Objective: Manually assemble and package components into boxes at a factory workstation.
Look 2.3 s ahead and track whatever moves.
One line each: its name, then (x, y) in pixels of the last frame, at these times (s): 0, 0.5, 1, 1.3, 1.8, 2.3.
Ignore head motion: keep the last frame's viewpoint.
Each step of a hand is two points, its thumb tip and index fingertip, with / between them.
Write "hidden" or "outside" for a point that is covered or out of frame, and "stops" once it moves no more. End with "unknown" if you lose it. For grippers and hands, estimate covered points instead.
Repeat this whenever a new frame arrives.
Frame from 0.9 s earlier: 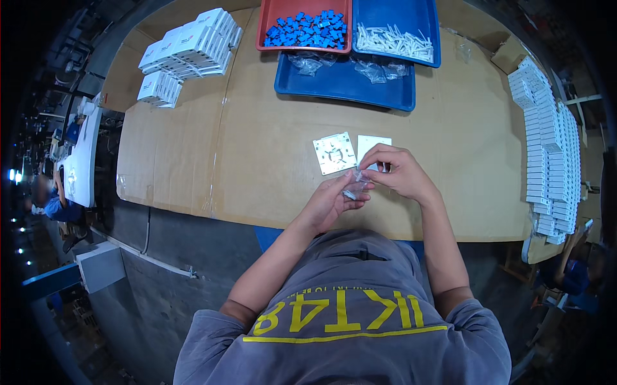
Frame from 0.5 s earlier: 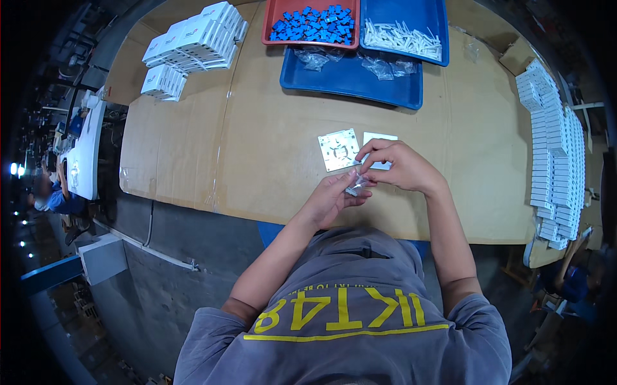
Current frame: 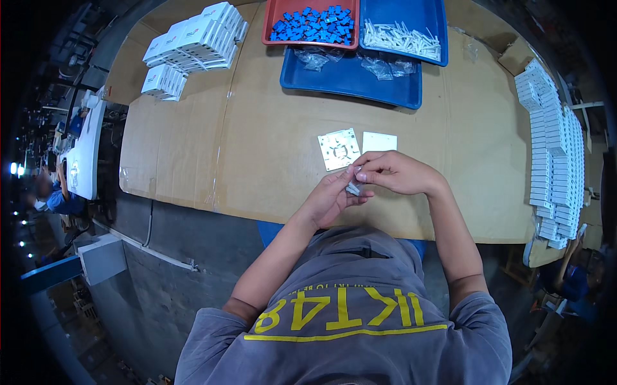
left hand: (347, 166)/(365, 173) (359, 179)/(371, 171) (354, 175)/(369, 169) (354, 177)/(366, 171) (351, 166)/(366, 169) (349, 162)/(367, 167)

